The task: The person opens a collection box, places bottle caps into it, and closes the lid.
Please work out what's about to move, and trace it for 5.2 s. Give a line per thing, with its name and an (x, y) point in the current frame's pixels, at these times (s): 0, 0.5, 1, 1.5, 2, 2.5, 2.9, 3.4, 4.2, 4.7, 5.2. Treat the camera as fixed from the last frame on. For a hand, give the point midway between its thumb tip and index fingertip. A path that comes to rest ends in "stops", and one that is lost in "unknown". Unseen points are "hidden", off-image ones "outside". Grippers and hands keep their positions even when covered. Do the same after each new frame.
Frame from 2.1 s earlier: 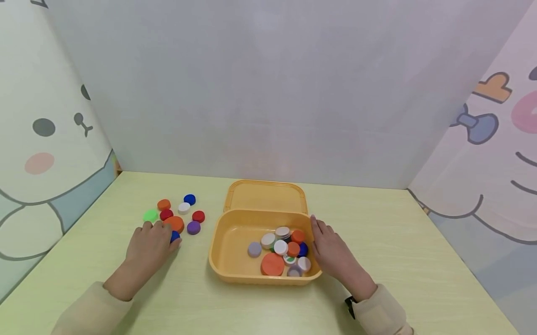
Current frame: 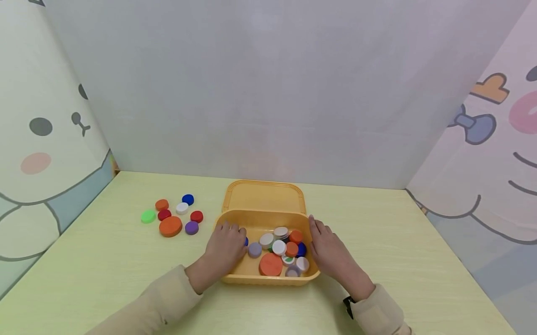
purple bottle cap: (191, 227) (191, 227) (191, 227) (192, 226) (193, 226) (194, 225) (194, 227) (195, 226) (213, 210) (242, 218) (253, 230)
left hand: (240, 248) (241, 248) (237, 236) (206, 222) (190, 226) (188, 230) (189, 232) (189, 230) (210, 214) (239, 223) (251, 235)

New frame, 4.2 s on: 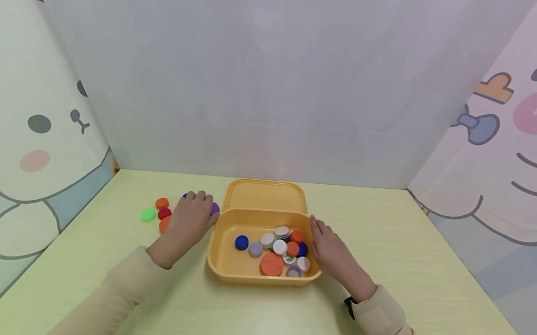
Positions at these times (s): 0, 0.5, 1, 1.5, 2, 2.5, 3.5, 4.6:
purple bottle cap: (214, 209) (243, 218) (254, 230) (254, 236) stops
left hand: (210, 214) (240, 223) (252, 234) (252, 240) (251, 241) (248, 233) (199, 217) (191, 221)

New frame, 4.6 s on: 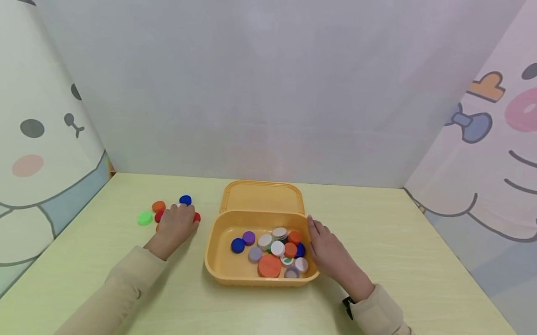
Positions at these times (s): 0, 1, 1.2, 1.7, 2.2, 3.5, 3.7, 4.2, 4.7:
red bottle cap: (196, 218) (204, 207) (211, 207) (236, 231) (243, 248) (243, 253) stops
left hand: (188, 223) (198, 213) (206, 215) (232, 237) (241, 253) (241, 255) (240, 251) (225, 232) (178, 226)

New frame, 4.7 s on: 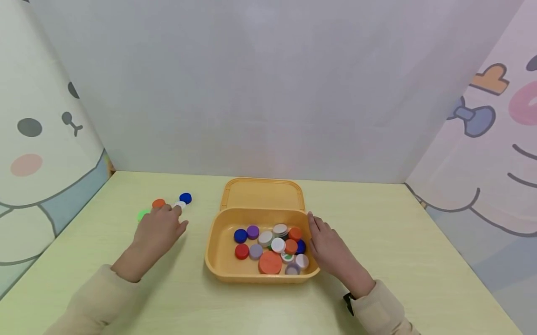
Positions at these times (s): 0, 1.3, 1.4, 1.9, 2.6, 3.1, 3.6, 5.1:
large orange bottle cap: hidden (169, 225) (169, 225) (176, 219) (210, 213) (244, 228) (249, 237) (249, 239)
left hand: (178, 224) (162, 235) (162, 235) (169, 226) (206, 219) (242, 236) (248, 244) (215, 218)

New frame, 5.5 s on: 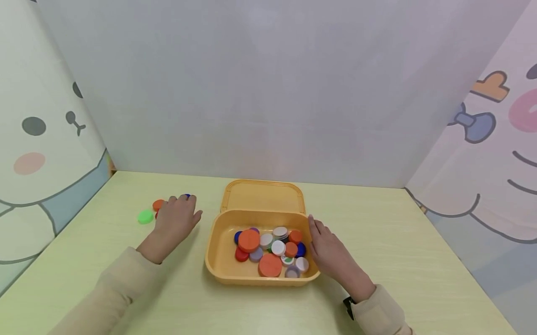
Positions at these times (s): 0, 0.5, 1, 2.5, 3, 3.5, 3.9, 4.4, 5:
white bottle cap: (181, 207) (182, 207) (183, 206) (202, 209) (224, 225) (233, 237) (234, 242) (234, 247) (234, 247)
left hand: (191, 212) (178, 211) (173, 211) (195, 215) (220, 230) (228, 243) (229, 246) stops

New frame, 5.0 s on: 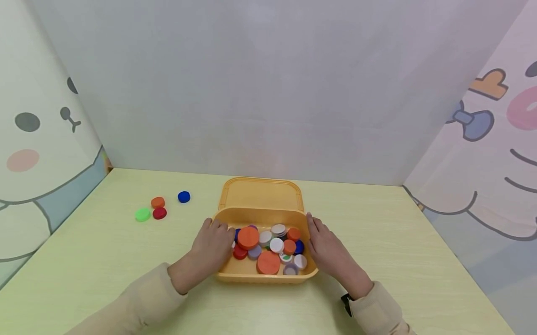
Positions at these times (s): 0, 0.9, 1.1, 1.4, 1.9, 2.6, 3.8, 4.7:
blue bottle cap: (184, 196) (184, 196) (184, 196) (185, 196) (186, 196) (185, 196) (203, 196) (233, 222)
left hand: (228, 247) (210, 209) (196, 202) (183, 199) (177, 200) (177, 202) (198, 201) (230, 228)

